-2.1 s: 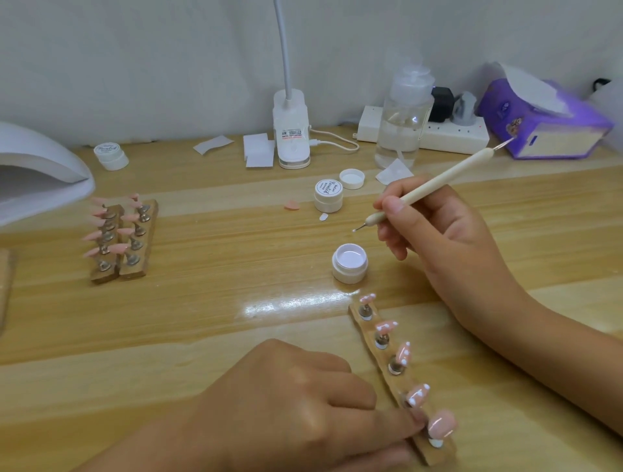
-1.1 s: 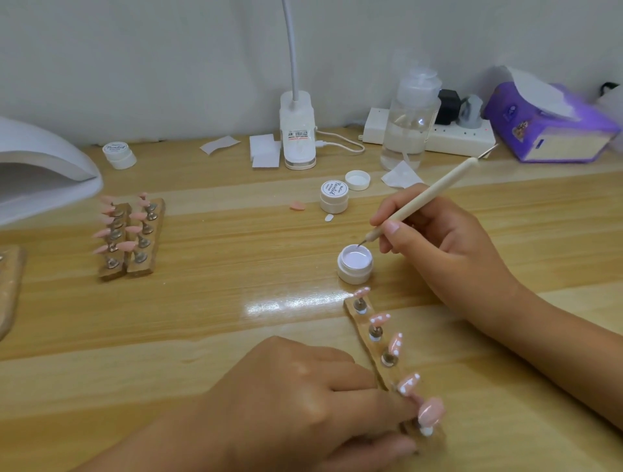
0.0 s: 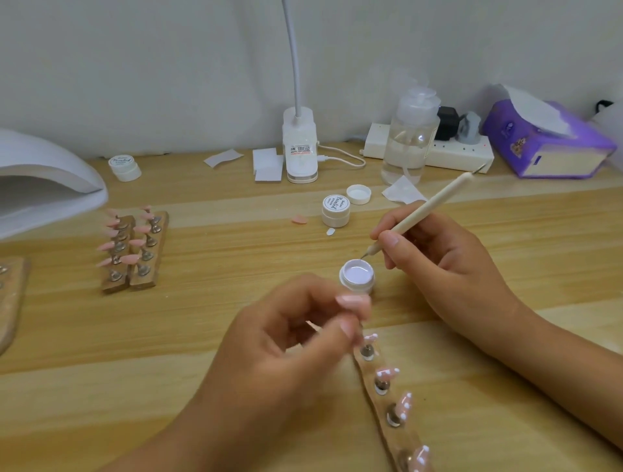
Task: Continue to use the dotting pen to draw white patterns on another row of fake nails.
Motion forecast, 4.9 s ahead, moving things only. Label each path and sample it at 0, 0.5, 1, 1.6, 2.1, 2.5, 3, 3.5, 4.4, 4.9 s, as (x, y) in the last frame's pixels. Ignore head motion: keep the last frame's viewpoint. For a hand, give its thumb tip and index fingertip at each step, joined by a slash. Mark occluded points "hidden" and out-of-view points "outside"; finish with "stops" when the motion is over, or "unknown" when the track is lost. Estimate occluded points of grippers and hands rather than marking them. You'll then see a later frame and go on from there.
cream dotting pen: hidden (409, 220) (407, 221) (431, 214) (420, 223) (415, 226) stops
pink fake nail on a metal peg: hidden (314, 271) (334, 274) (338, 279) (346, 285) (349, 288) stops

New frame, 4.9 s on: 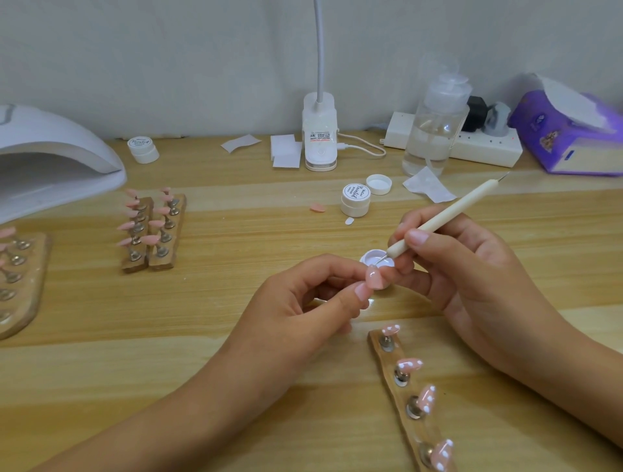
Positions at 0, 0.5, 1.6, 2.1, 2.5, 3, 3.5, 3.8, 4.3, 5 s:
cream dotting pen: (443, 217) (442, 218) (427, 220) (469, 196) (452, 207) (439, 215) (437, 218) (439, 218) (474, 197) (435, 218)
right hand: (404, 239)/(399, 241) (405, 239)/(403, 241) (392, 243)/(391, 250) (424, 214)/(418, 209) (416, 219)/(421, 224) (407, 230)/(405, 239) (405, 236)/(406, 242) (409, 232)/(407, 239) (430, 214)/(421, 209) (399, 239)/(392, 246)

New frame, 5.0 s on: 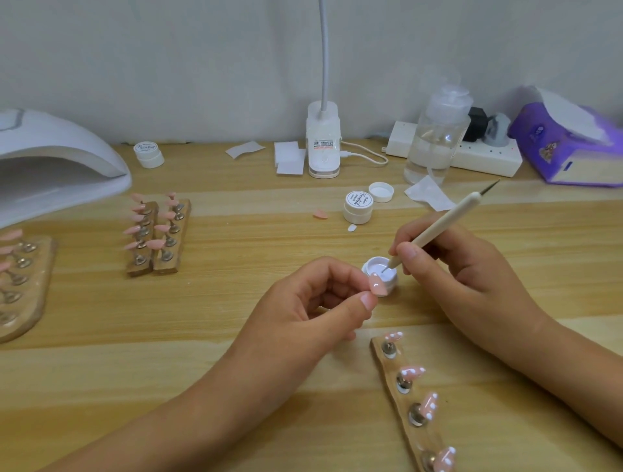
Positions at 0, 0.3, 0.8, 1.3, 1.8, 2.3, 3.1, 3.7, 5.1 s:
cream dotting pen: (438, 227) (435, 227) (470, 212) (454, 225) (452, 228) (451, 230) (450, 230) (449, 230) (489, 205)
right hand: (402, 247)/(395, 254) (397, 248)/(393, 257) (422, 238)/(426, 231) (404, 259)/(413, 247) (414, 257)/(411, 251) (406, 259)/(409, 251) (401, 264)/(407, 251) (415, 258)/(409, 253) (438, 229)/(435, 217)

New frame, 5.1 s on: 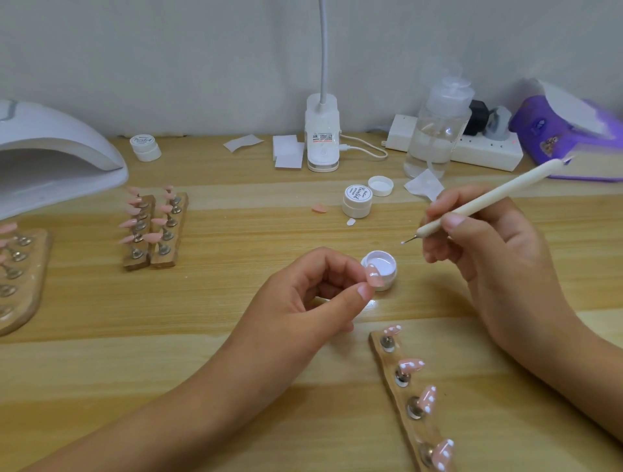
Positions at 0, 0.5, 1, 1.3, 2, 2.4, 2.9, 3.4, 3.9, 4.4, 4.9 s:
cream dotting pen: (490, 198) (435, 219) (462, 202) (472, 199) (473, 206) (464, 212) (458, 217) (496, 262) (485, 265) (482, 265) (479, 267)
pink fake nail on a metal peg: (374, 275) (369, 267) (368, 268) (367, 268) (364, 263) (364, 264) (367, 267) (367, 267) (368, 269) (372, 273) (372, 274)
left hand: (379, 293)/(381, 287) (368, 285)/(380, 274) (376, 287)/(380, 278) (368, 285)/(381, 278) (365, 281)/(375, 275) (366, 281)/(377, 276) (369, 284)/(377, 278) (369, 285)/(376, 278) (371, 285)/(376, 281) stops
right hand: (439, 222)/(435, 210) (390, 247)/(390, 253) (406, 224)/(404, 224) (431, 211)/(424, 208) (432, 219)/(432, 216) (425, 236)/(420, 228) (422, 240)/(419, 234) (420, 252)/(440, 255) (415, 245)/(447, 268) (401, 252)/(447, 270) (403, 249)/(446, 273)

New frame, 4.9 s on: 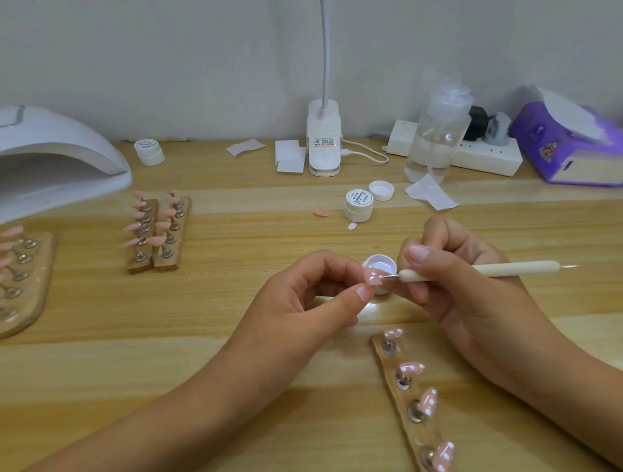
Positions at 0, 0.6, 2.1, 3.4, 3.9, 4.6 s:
right hand: (404, 254)/(446, 277) (402, 260)/(442, 279) (415, 257)/(418, 243) (401, 257)/(434, 262) (410, 246)/(446, 271) (403, 257)/(441, 275)

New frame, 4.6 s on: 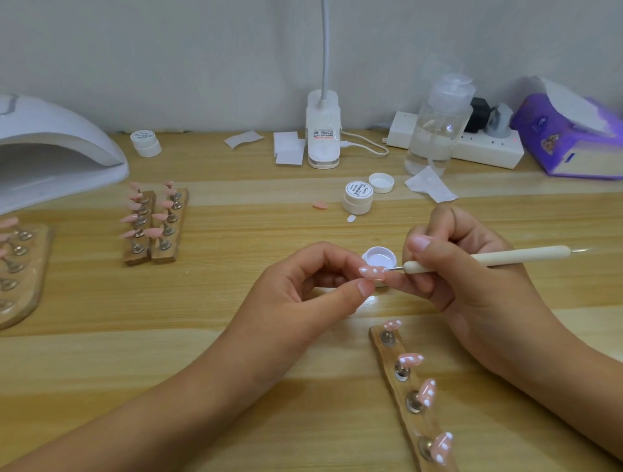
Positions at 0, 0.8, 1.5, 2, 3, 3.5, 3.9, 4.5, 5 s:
cream dotting pen: (486, 260) (483, 260) (483, 260) (482, 260) (494, 221) (478, 231) (475, 231) (475, 232) (484, 218)
pink fake nail on a metal peg: (372, 272) (371, 273) (372, 273) (372, 272) (365, 262) (367, 264) stops
left hand: (375, 289)/(381, 278) (374, 288)/(382, 280) (374, 289)/(380, 278) (374, 289)/(380, 279) (368, 276)/(379, 272) (369, 280)/(383, 273) stops
right hand: (403, 248)/(441, 266) (405, 249)/(439, 266) (405, 243)/(440, 265) (404, 242)/(438, 266) (431, 225)/(411, 222) (426, 244)/(428, 245) (423, 245)/(422, 245) (428, 249)/(425, 249) (419, 232)/(431, 228)

